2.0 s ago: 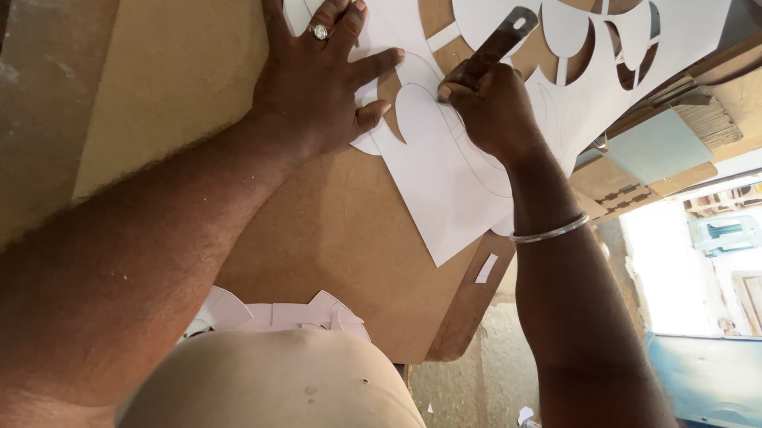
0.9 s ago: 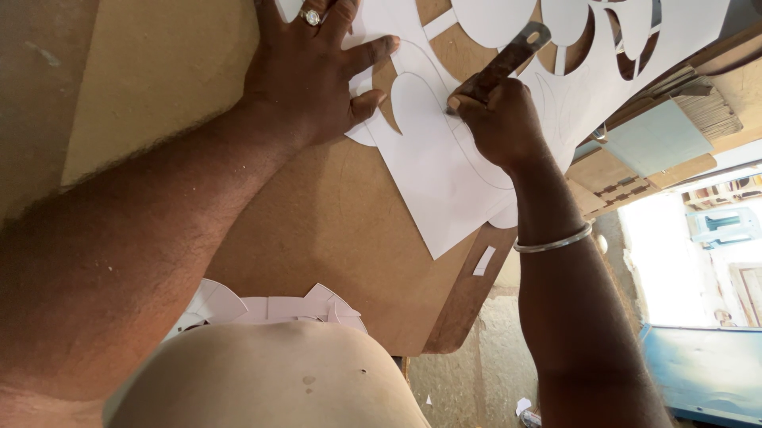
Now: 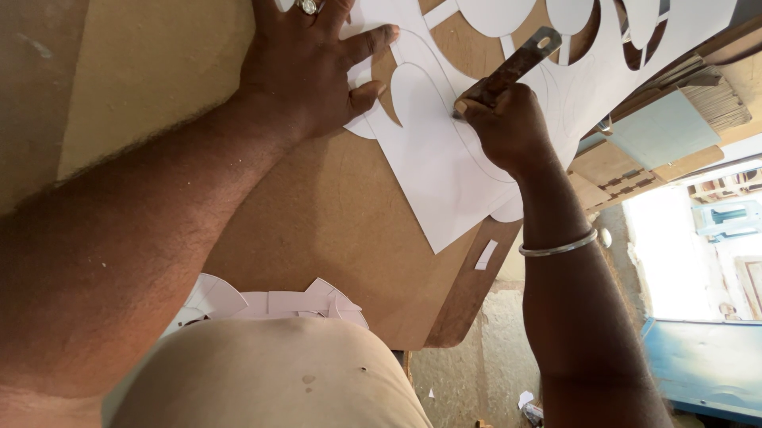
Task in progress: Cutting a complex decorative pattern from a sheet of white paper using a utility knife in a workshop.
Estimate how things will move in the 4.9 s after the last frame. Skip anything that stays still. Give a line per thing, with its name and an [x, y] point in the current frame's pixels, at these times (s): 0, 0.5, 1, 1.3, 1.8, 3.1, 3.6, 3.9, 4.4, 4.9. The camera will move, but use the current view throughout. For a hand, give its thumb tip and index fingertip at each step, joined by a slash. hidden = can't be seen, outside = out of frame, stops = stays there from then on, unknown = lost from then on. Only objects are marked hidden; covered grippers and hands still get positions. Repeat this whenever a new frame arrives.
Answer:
flat metal utility knife: [510, 71] [510, 77] [511, 82] [515, 85] [515, 181] [513, 168] [514, 158] [510, 160] [512, 153] [502, 173]
left hand: [374, 90]/[383, 27] [375, 87]/[381, 27] [374, 88]/[379, 23] [373, 89]/[378, 25] [363, 97]/[368, 41] [417, 153]/[439, 95] stops
right hand: [465, 105]/[463, 108] [464, 111]/[464, 114] [464, 113]/[466, 119] [463, 114]/[463, 120] [481, 155]/[481, 144] [477, 145]/[455, 159] [472, 142]/[450, 166] [466, 147]/[444, 170] [466, 146]/[446, 167] [464, 153]/[450, 160]

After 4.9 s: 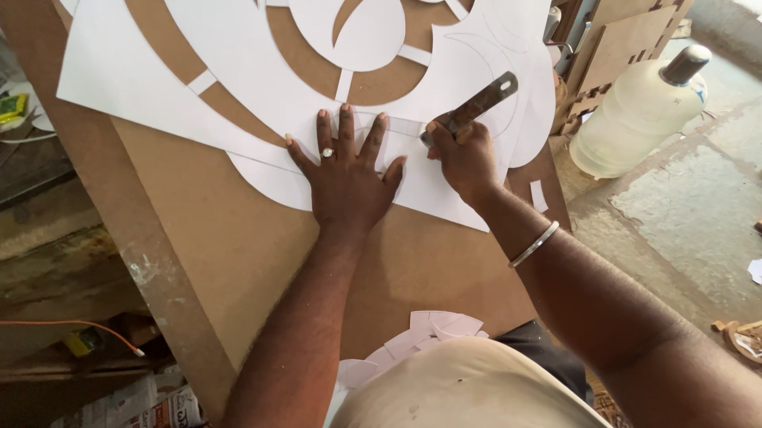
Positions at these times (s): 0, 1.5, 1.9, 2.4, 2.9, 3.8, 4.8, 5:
flat metal utility knife: [472, 108] [483, 141] [489, 136] [488, 140] [491, 144] [490, 142] [482, 139] [462, 123]
curved white paper strip: [366, 121] hidden hidden [402, 143] [363, 149] [365, 129] [368, 235] [394, 334]
left hand: [402, 160]/[380, 114] [403, 139]/[406, 136] [400, 143]/[400, 140] [403, 145]/[399, 136] [343, 161]/[342, 135] [333, 146]/[326, 145] [307, 191]/[289, 174] [308, 197]/[290, 168]
right hand: [432, 126]/[430, 138] [436, 147]/[433, 149] [440, 143]/[438, 148] [438, 147]/[435, 151] [440, 150]/[437, 152] [439, 148]/[435, 151] [433, 147]/[430, 149] [417, 142]/[411, 142]

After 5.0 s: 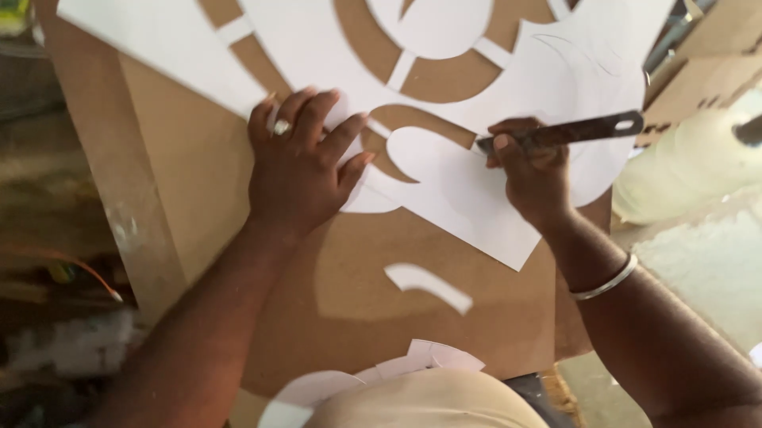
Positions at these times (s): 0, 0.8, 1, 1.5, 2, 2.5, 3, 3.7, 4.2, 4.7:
flat metal utility knife: [562, 133] [367, 99] [369, 99] [364, 97] [437, 80] [511, 61] [506, 96] [492, 103] [501, 98] [511, 98]
left hand: [366, 159]/[358, 119] [365, 161]/[344, 142] [367, 161]/[343, 143] [368, 160]/[349, 129] [363, 158]/[343, 131] [368, 172]/[357, 128] [414, 180]/[408, 133] stops
right hand: [501, 137]/[494, 135] [369, 108]/[374, 100] [372, 105]/[377, 99] [362, 105]/[366, 102] [363, 101]/[367, 101] [462, 107]/[462, 106] [458, 131]/[461, 136] [455, 137]/[458, 143] [456, 133]/[458, 138] [464, 131]/[465, 136]

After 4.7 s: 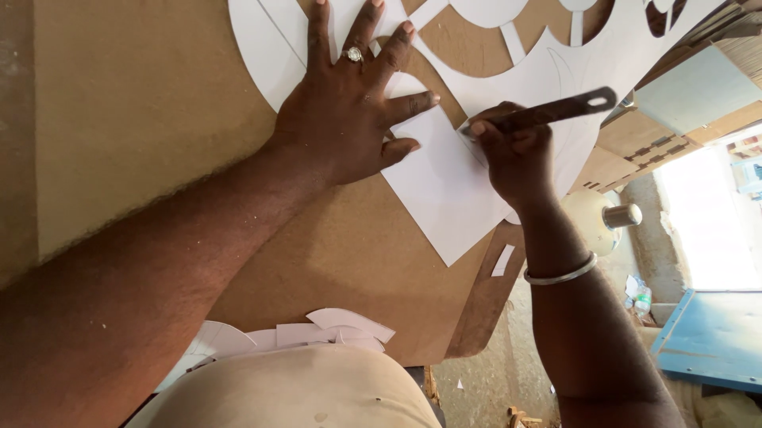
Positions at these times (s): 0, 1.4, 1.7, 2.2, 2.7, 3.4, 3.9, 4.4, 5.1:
flat metal utility knife: [539, 114] [530, 128] [526, 119] [524, 116] [522, 117] [522, 119] [543, 128] [550, 218] [686, 169]
large white paper stencil sheet: [486, 74] [486, 74] [486, 74] [486, 74] [486, 74] [486, 74] [486, 74] [486, 74] outside
right hand: [477, 124]/[475, 129] [483, 117]/[473, 118] [476, 112]/[467, 124] [476, 111]/[467, 124] [474, 115]/[469, 120] [473, 124]/[472, 130] [491, 129]/[483, 128] [527, 181]/[514, 151] [671, 151]/[637, 143]

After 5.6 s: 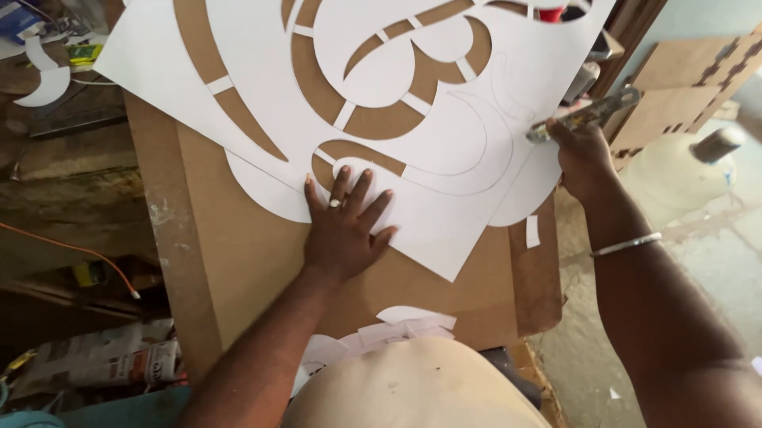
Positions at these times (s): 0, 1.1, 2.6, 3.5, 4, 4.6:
flat metal utility knife: [585, 115] [464, 171] [453, 181] [629, 76] [569, 184] [515, 198]
large white paper stencil sheet: [381, 77] [360, 116] [360, 116] [384, 87] [442, 101] [384, 113]
left hand: [395, 230]/[387, 194] [398, 262]/[383, 216] [399, 263]/[384, 219] [392, 259]/[378, 217] [302, 254]/[282, 188] [352, 259]/[317, 202]
right hand: [550, 122]/[546, 122] [433, 168]/[430, 174] [428, 187]/[423, 189] [607, 65]/[589, 71] [547, 171]/[531, 173] [487, 188]/[474, 189]

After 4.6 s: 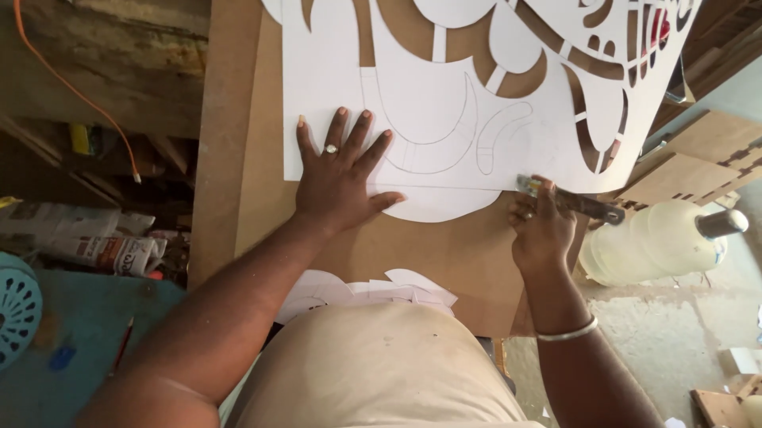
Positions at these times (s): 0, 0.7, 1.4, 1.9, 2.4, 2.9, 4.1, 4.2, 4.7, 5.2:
flat metal utility knife: [571, 201] [469, 141] [466, 133] [465, 127] [465, 129] [467, 131] [454, 149] [454, 151] [450, 153] [475, 138]
left hand: [399, 202]/[388, 134] [399, 218]/[392, 139] stops
right hand: [548, 182]/[532, 180] [438, 140]/[435, 147] [437, 134]/[431, 144] [436, 133]/[431, 142] [436, 134]/[432, 145] [435, 135]/[432, 143] [429, 159]/[423, 168] [429, 162]/[422, 170] [426, 162]/[421, 170] [446, 140]/[440, 146]

